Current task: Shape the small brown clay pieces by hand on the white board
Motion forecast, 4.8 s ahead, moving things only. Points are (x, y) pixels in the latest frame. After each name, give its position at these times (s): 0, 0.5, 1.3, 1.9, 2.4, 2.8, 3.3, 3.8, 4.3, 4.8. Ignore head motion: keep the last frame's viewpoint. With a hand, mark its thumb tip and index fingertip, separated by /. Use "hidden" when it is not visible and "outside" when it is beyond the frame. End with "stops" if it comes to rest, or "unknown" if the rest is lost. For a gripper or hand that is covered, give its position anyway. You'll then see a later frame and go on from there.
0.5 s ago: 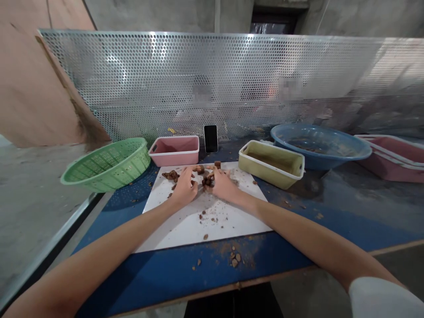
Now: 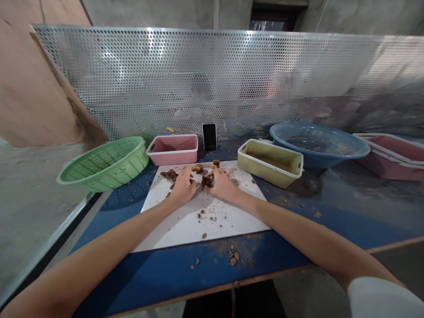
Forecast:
left hand: (191, 181)/(199, 171) (197, 176)/(200, 171) (208, 177)/(208, 174) (206, 179)/(204, 173) (208, 184)/(208, 175) (208, 184)/(208, 176) (208, 184)/(208, 176) (206, 184)/(209, 176) (204, 181)/(204, 174) (204, 182)/(205, 175)
right hand: (206, 186)/(205, 166) (206, 184)/(206, 162) (207, 181)/(203, 166) (217, 173)/(216, 159) (240, 150)/(252, 159) unknown

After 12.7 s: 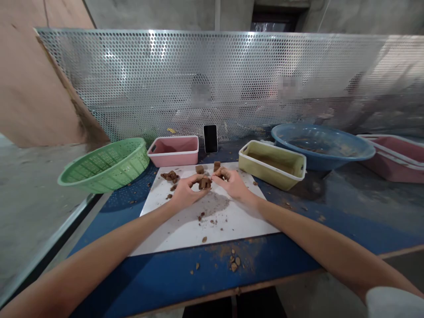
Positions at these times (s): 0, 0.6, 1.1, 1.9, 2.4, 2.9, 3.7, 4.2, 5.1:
right hand: (212, 178)/(213, 181) (212, 177)/(213, 181) (214, 188)/(201, 178) (214, 190)/(202, 182) (215, 188)/(203, 179) (211, 177)/(211, 182) (212, 188)/(200, 182) (212, 182)/(208, 177) (209, 182)/(211, 183)

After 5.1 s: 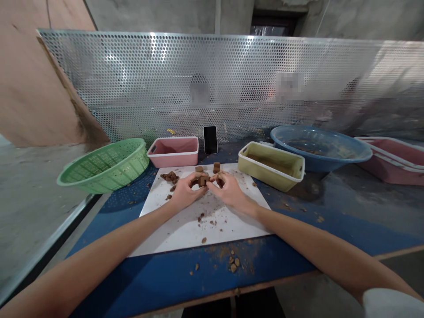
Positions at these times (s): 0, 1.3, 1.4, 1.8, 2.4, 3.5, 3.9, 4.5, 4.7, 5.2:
left hand: (208, 188)/(207, 177) (208, 185)/(206, 175) (208, 186)/(206, 175) (207, 184)/(204, 174) (207, 185)/(205, 175) (207, 185)/(206, 177) (203, 177)/(204, 171) (206, 179)/(206, 174) (206, 178)/(207, 175) (210, 188)/(208, 177)
right hand: (208, 183)/(211, 184) (211, 180)/(212, 180) (211, 180)/(213, 181) (212, 180)/(211, 179) (212, 183)/(211, 177) (212, 183)/(212, 180) (214, 182)/(212, 175) (214, 181)/(211, 175) (213, 182)/(210, 176) (211, 187)/(207, 181)

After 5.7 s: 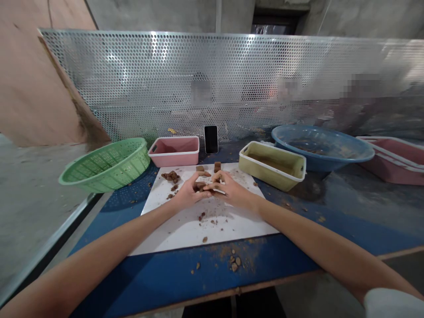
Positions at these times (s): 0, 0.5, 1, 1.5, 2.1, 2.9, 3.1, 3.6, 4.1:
left hand: (213, 195)/(210, 178) (212, 189)/(207, 177) (209, 181)/(205, 174) (205, 174)/(203, 174) (203, 171)/(203, 176) (210, 180)/(206, 175) (211, 183)/(208, 176) (212, 185)/(211, 178) (213, 188)/(207, 179)
right hand: (210, 193)/(204, 190) (214, 183)/(214, 181) (217, 172)/(215, 172) (217, 171)/(218, 178) (218, 174)/(218, 176) (217, 173)/(214, 174) (215, 176)/(212, 175) (212, 181)/(212, 179) (211, 187)/(211, 186)

